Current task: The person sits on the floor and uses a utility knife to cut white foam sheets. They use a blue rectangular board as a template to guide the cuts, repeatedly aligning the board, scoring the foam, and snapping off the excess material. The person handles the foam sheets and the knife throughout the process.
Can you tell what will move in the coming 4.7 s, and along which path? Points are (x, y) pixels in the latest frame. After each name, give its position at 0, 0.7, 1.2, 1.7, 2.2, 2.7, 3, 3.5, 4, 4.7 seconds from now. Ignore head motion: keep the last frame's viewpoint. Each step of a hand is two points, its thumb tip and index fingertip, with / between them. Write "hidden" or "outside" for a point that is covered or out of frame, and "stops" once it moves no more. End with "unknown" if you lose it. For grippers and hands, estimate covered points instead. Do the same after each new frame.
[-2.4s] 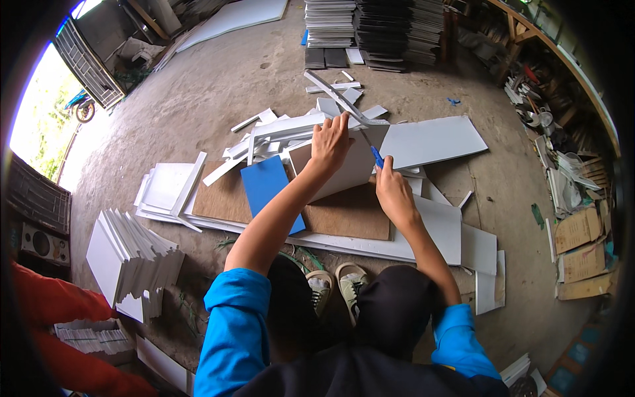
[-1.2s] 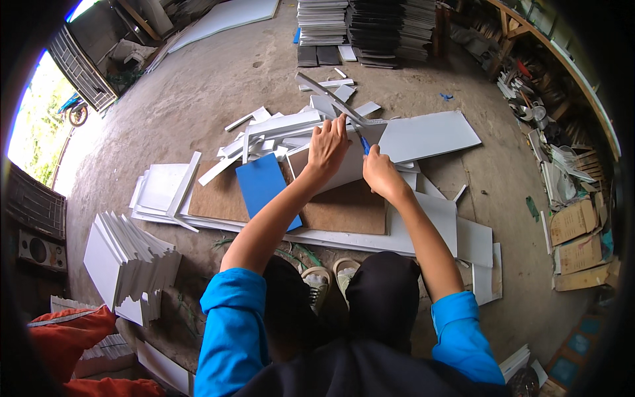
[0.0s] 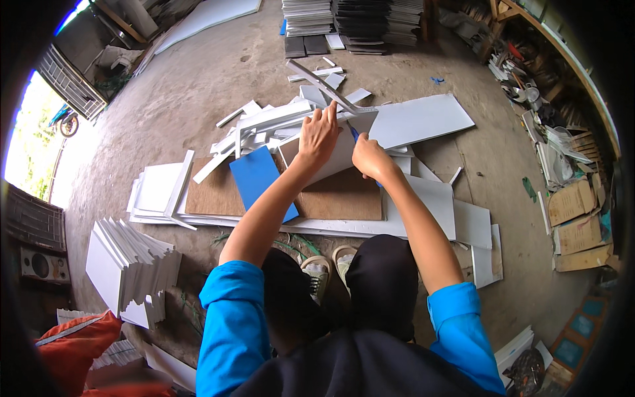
blue utility knife: (356, 136) (350, 133) (345, 138) (347, 174) (348, 177) (353, 197) (355, 194) (355, 203) stops
white rectangular foam panel: (319, 153) (318, 151) (316, 149) (309, 145) (314, 146) (310, 153) (289, 159) (223, 164) (103, 277) (100, 269)
white foam offcut strip: (365, 123) (363, 121) (360, 124) (356, 134) (361, 135) (348, 135) (325, 124) stops
left hand: (341, 131)/(334, 103) (344, 122)/(332, 108) (344, 118)/(336, 109) (339, 120)/(332, 109) (341, 122)/(334, 112) (333, 120)/(322, 108) (271, 117)/(259, 117) (194, 214)/(191, 204) (114, 304)/(113, 300) (209, 200)/(191, 185)
right hand: (361, 154)/(367, 147) (356, 145)/(356, 148) (350, 149)/(350, 157) (350, 181)/(352, 179) (349, 184)/(350, 180) (353, 200)/(359, 195) (358, 202)/(365, 193) (296, 165)/(298, 156) (127, 258)/(121, 237) (261, 156)/(254, 150)

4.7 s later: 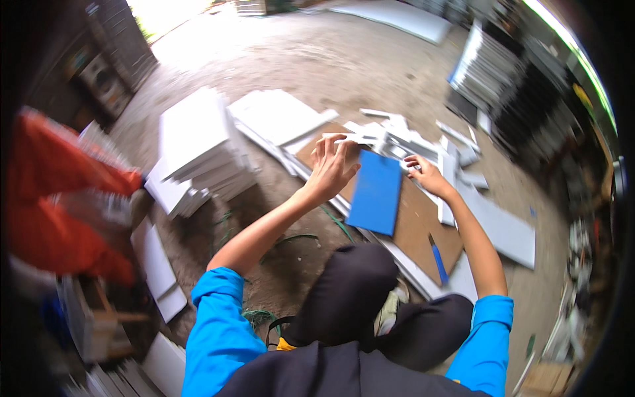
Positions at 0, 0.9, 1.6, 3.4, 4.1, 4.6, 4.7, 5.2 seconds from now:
blue utility knife: (439, 260) (462, 252) (472, 263) (450, 250) (472, 270) stops
blue rectangular template board: (376, 193) (376, 193) (376, 193) (373, 191) (424, 225) (423, 242) stops
long white foam sheet: (498, 228) (498, 228) (488, 220) (452, 261) stops
white foam offcut strip: (447, 184) (446, 188) (438, 168) stops
left hand: (355, 169)/(351, 145) (435, 231)/(443, 227) (457, 219)/(450, 200) (363, 210)/(345, 196) (415, 187)/(407, 184) (396, 204)/(397, 196) (392, 214)/(395, 206) (393, 222)/(399, 206)
right hand: (409, 171)/(406, 162) (445, 264)/(453, 257) (458, 275)/(460, 272) (440, 259)/(451, 252) (475, 265)/(482, 264) (449, 263)/(462, 257) stops

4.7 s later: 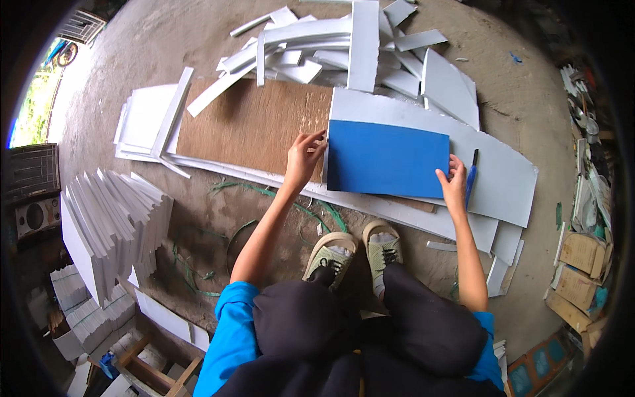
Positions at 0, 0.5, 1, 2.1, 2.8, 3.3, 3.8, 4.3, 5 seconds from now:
blue utility knife: (471, 180) (471, 180) (471, 180) (471, 180) (471, 180) (471, 180) (471, 180) (471, 180) (455, 165)
blue rectangular template board: (388, 159) (386, 156) (385, 157) (387, 156) (388, 156) (388, 156) (386, 158) (362, 165) (361, 167)
left hand: (325, 145)/(325, 130) (333, 154)/(329, 129) (332, 156)/(328, 127) (342, 187)/(342, 148) (338, 185)/(343, 149) (359, 187)/(379, 157) (436, 135)/(429, 108) (410, 133)/(403, 108) (410, 154)/(407, 142)
right hand: (437, 171)/(451, 155) (437, 173)/(450, 157) (435, 175)/(452, 156) (434, 170)/(445, 155) (434, 173)/(448, 153) (432, 175)/(448, 149) (431, 176)/(447, 152) (411, 176)/(427, 148) (442, 174)/(456, 166)

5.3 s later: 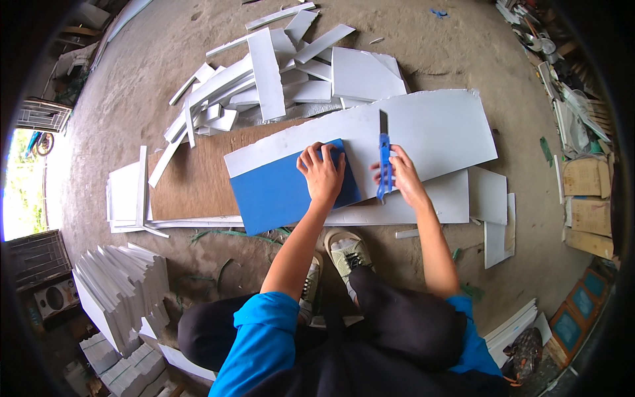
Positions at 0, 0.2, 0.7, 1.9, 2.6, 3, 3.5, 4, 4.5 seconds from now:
blue utility knife: (384, 159) (377, 163) (378, 170) (366, 176) (384, 220) (361, 153) (372, 181) (380, 207) (387, 236)
right hand: (391, 152)/(381, 153) (381, 150)/(373, 168) (373, 164)/(369, 158) (355, 178)/(357, 175) (373, 216)/(378, 210) (348, 155)/(356, 146) (344, 150)/(351, 147) (357, 181)/(359, 180) (369, 217)/(371, 210)

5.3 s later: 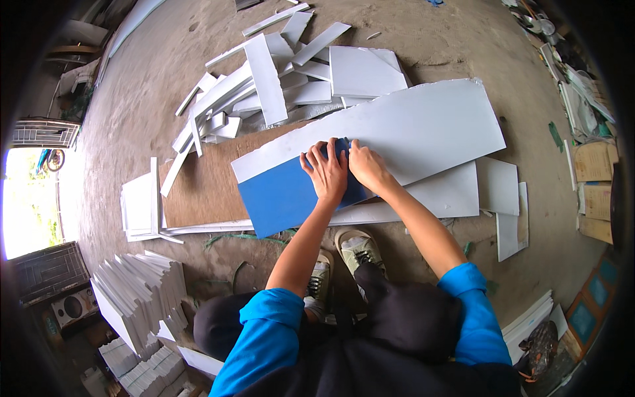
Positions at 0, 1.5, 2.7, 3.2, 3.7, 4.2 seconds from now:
blue utility knife: (352, 147) (395, 208) (363, 168) (378, 173) stops
blue rectangular template board: (303, 188) (301, 187) (294, 155) stops
left hand: (342, 153)/(332, 139) (319, 161)/(296, 149) (263, 171)/(228, 178) (314, 130)/(293, 111) (329, 123)/(313, 117) (328, 122)/(311, 117)
right hand: (350, 150)/(357, 150) (390, 199)/(391, 201) (362, 158)/(355, 156) (377, 159)/(372, 165) stops

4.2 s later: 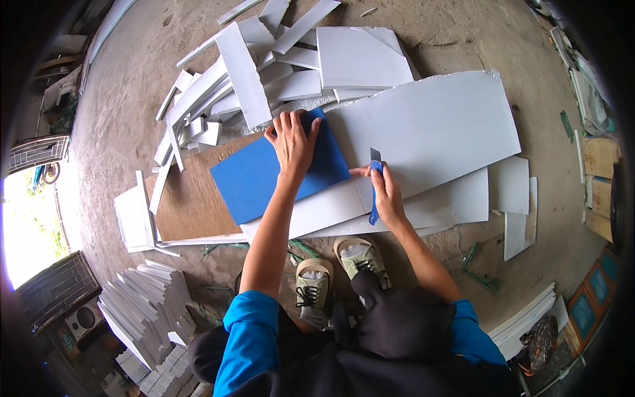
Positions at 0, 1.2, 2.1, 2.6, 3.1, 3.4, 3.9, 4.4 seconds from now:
blue utility knife: (376, 182) (377, 180) (375, 178) (355, 140) (348, 146) (367, 184) (340, 131) (336, 127)
left hand: (319, 121)/(299, 116) (321, 118)/(300, 113) (321, 119)/(304, 113) (319, 117)/(310, 120) stops
right hand: (375, 170)/(370, 175) (375, 168)/(371, 172) (375, 167)/(371, 170) (354, 145)/(360, 143) (336, 131)/(342, 127) (368, 194)/(370, 186) (340, 134)/(349, 129) (341, 136)/(346, 121)

